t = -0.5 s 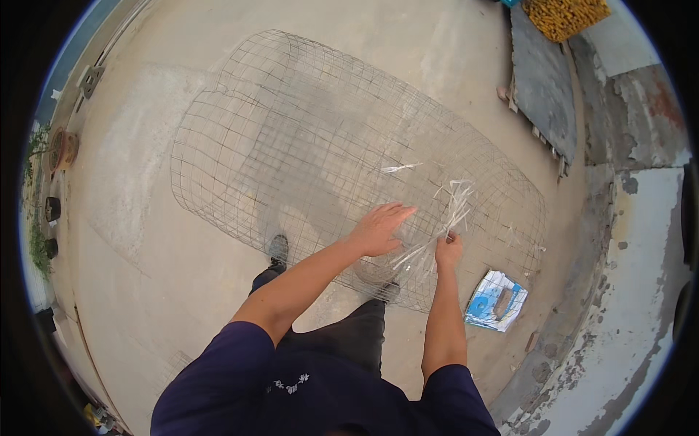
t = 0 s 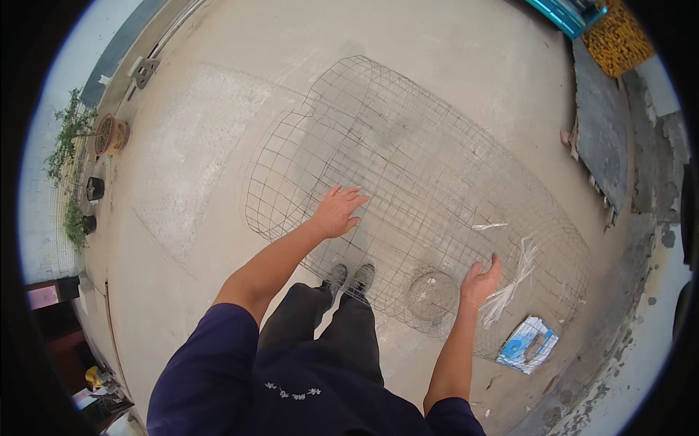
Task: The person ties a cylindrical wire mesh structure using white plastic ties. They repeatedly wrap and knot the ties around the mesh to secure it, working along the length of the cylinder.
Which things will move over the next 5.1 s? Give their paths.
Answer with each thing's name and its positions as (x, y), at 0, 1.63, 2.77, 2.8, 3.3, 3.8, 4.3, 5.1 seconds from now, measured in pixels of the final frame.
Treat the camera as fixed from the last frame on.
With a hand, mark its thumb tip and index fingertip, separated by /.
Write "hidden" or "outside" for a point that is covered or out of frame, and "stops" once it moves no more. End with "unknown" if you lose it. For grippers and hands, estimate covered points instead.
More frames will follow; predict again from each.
cylindrical wire mesh: (404, 202) (374, 138) (388, 181) (388, 184) (385, 185) (408, 206) (420, 219) (436, 228)
bundle of white plastic ties: (513, 283) (513, 283) (513, 283) (513, 283) (513, 283) (513, 283) (513, 283) (522, 313)
left hand: (358, 216)/(370, 194) (321, 88)/(322, 98) (297, 117)/(299, 128) (297, 118)/(299, 129) (294, 122)/(297, 133) (291, 120)/(293, 131) (290, 114)/(294, 124) (277, 120)/(278, 130)
right hand: (477, 263)/(491, 257) (282, 141)/(303, 145) (280, 160)/(311, 168) (280, 163)/(310, 168) (379, 182)/(401, 198) (402, 189)/(431, 209) (393, 178)/(415, 200) (509, 319)/(522, 328)

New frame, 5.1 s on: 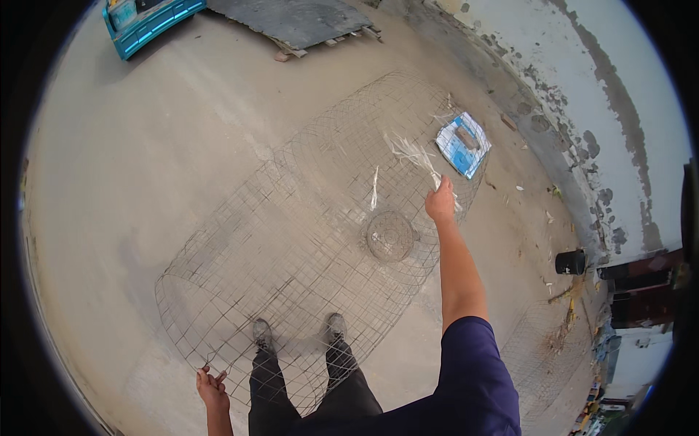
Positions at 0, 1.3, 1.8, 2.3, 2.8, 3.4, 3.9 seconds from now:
cylindrical wire mesh: (322, 240) (286, 287) (272, 287) (271, 286) (270, 287) (278, 285) (279, 286)
bundle of white plastic ties: (428, 169) (313, 305) (297, 308) (291, 309) (273, 323) (222, 334) (222, 334)
left hand: (195, 368)/(205, 369) (207, 368)/(218, 374) stops
right hand: (430, 187)/(442, 173) (273, 281)/(280, 272) (245, 239)/(249, 244) (261, 232)/(271, 215) (254, 264)/(264, 260) (283, 231)/(292, 241) (280, 240)/(293, 244)

